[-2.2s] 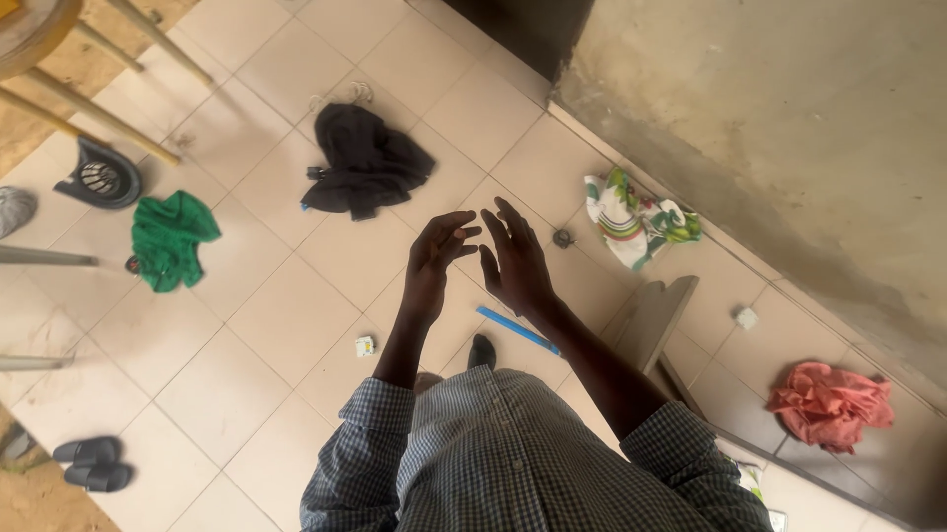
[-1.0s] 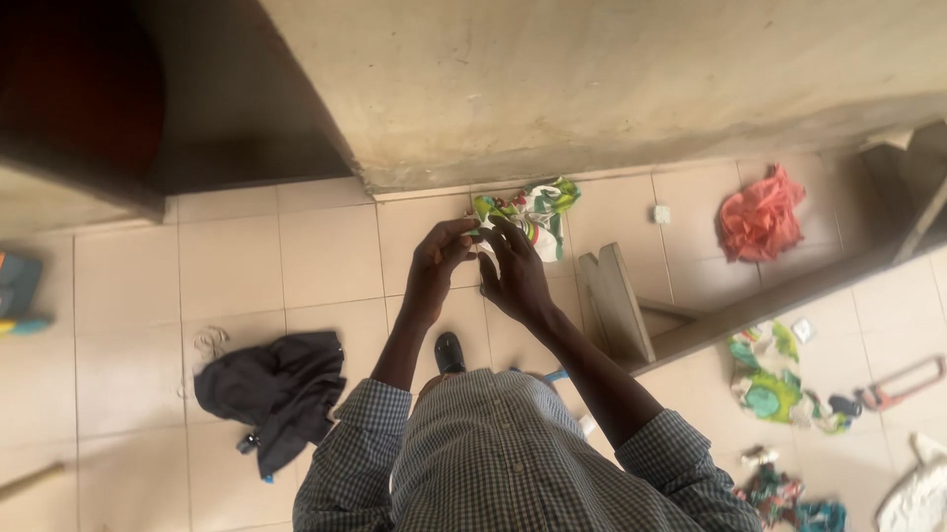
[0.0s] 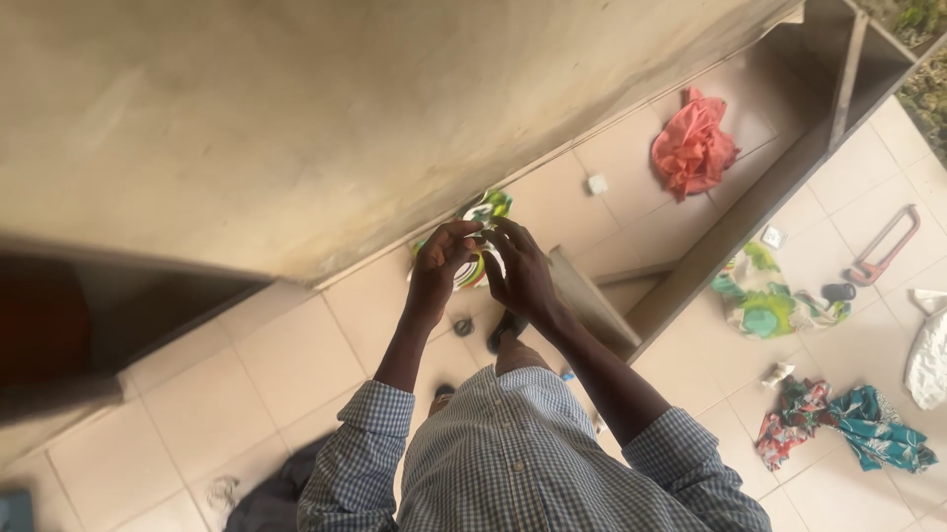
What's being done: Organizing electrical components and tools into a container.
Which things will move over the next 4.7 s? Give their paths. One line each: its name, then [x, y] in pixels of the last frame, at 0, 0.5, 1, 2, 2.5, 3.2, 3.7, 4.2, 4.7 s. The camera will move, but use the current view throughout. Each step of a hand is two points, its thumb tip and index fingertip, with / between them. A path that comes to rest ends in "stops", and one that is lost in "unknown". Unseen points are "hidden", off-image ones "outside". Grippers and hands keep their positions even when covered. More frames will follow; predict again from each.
white circuit breaker: [596, 185] [596, 185] [596, 185] [596, 185] [596, 185] [597, 190] [621, 179] [669, 176] [734, 199]
left hand: [469, 242]/[477, 226] [616, 126]/[622, 116] [695, 102]/[703, 96] [665, 113]/[668, 113] [596, 170]/[598, 170] [594, 181]/[592, 182] [607, 180]/[605, 181] [669, 181]/[668, 185] [730, 203]/[727, 203]
right hand: [485, 256]/[485, 234] [618, 151]/[622, 127] [695, 128]/[706, 106] [662, 137]/[670, 132] [600, 190]/[614, 185] [589, 194]/[603, 195] [611, 186]/[627, 183] [663, 190]/[688, 178] [727, 210]/[756, 207]

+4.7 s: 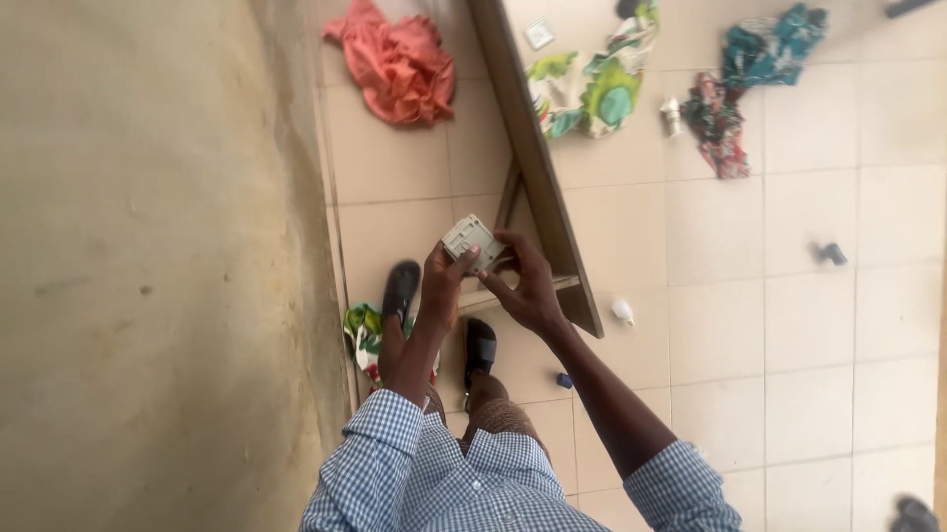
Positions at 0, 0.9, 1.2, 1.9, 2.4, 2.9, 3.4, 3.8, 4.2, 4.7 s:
white circuit breaker: [472, 242] [539, 215] [520, 199] [544, 264] [512, 294] [461, 401] outside outside outside [824, 478]
left hand: [474, 247]/[472, 234] [530, 188]/[544, 191] [502, 167]/[497, 180] [509, 254]/[512, 251] [481, 299]/[487, 307] [429, 417]/[438, 412] outside outside outside [800, 483]/[785, 477]
right hand: [482, 275]/[494, 234] [552, 235]/[569, 214] [542, 205]/[546, 186] [565, 256]/[556, 240] [529, 267]/[519, 259] [476, 380]/[469, 368] outside/[531, 506] outside outside [875, 484]/[849, 464]

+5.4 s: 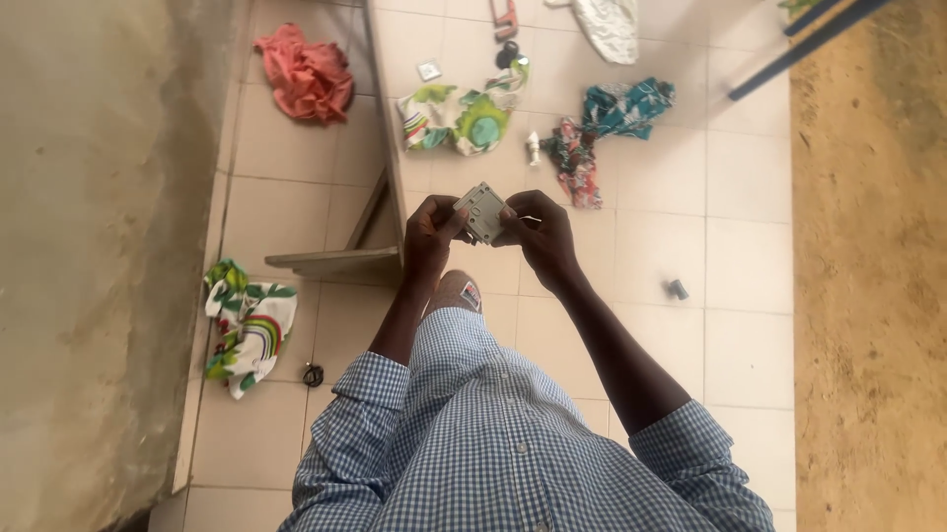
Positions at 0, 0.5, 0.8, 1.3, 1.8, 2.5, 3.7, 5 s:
white circuit breaker: [482, 213] [557, 147] [597, 66] [684, 28] outside outside outside outside
left hand: [465, 210]/[464, 206] [539, 144]/[534, 143] [582, 61]/[584, 59] [674, 16]/[663, 20] outside outside outside outside
right hand: [503, 211]/[503, 210] [577, 144]/[578, 145] [619, 62]/[617, 65] [710, 17]/[705, 20] outside outside outside outside

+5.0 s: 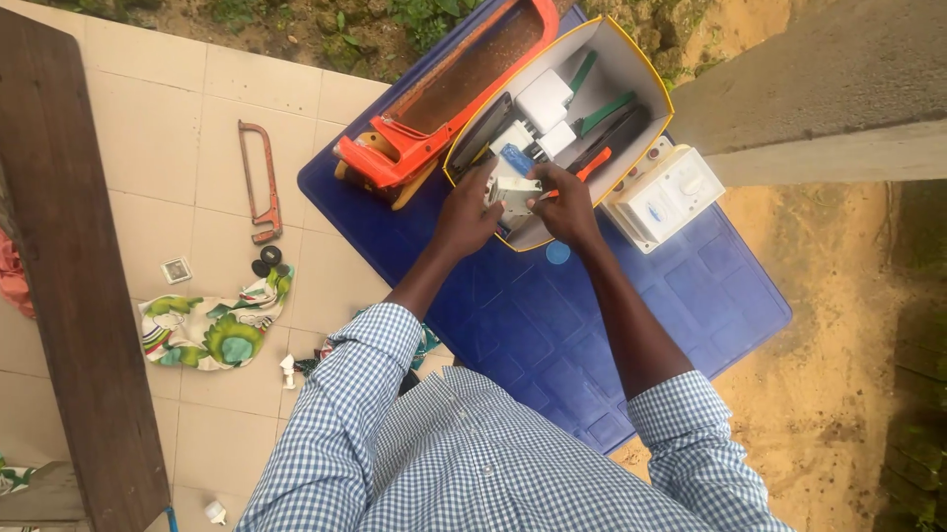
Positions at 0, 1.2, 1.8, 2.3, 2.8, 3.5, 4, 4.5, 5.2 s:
white circuit breaker: [516, 197] [538, 224] [543, 223] [544, 225] [546, 222] [532, 231] [541, 231] stops
left hand: [503, 202]/[494, 158] [519, 232]/[520, 230] [526, 230]/[535, 218] [527, 234]/[530, 223] [531, 231]/[535, 221] [518, 226]/[527, 213] [436, 291]/[438, 273] [329, 445]/[326, 431] outside
right hand: [528, 203]/[531, 174] [550, 224]/[541, 202] [552, 219]/[547, 201] [554, 219]/[548, 208] [568, 211]/[559, 200] [545, 231]/[545, 217] [452, 296]/[453, 284] [338, 469]/[341, 458] outside

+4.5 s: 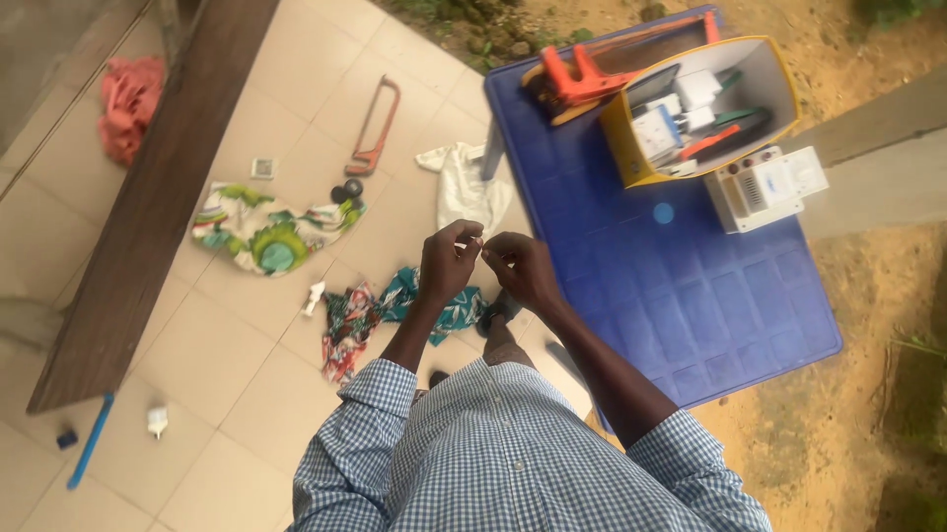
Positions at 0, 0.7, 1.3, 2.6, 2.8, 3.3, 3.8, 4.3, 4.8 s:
left hand: [479, 239]/[479, 228] [364, 351]/[361, 341] [281, 485]/[276, 476] outside outside outside outside outside outside
right hand: [486, 255]/[487, 251] [386, 359]/[383, 357] [308, 479]/[302, 473] outside outside outside outside outside outside

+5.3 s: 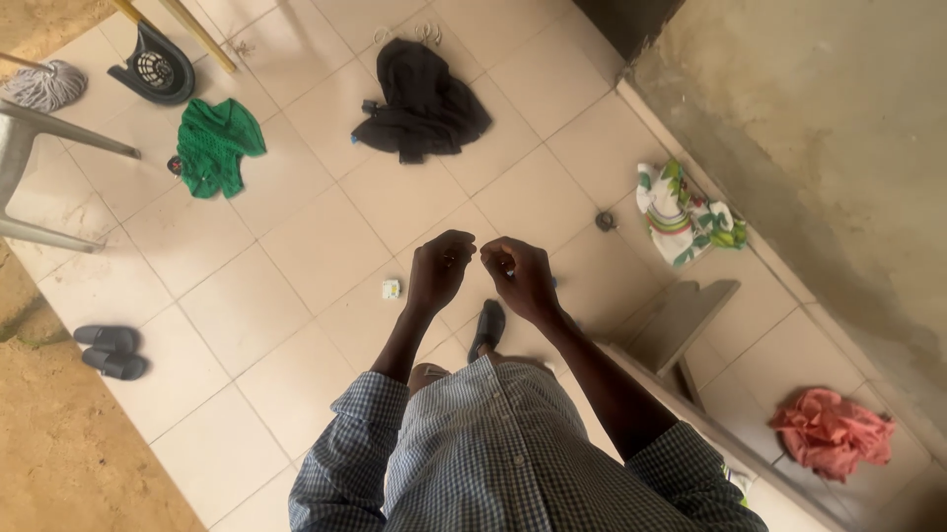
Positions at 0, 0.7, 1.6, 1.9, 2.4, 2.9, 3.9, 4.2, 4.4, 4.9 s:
left hand: [464, 247]/[469, 241] [490, 138]/[496, 130] outside outside outside outside outside [433, 6]/[425, 6] [429, 3]/[419, 2] outside
right hand: [484, 255]/[484, 254] [514, 133]/[510, 135] outside outside outside outside [440, 6]/[436, 1] [432, 31]/[425, 13] [428, 35]/[423, 19] [428, 22]/[429, 20]

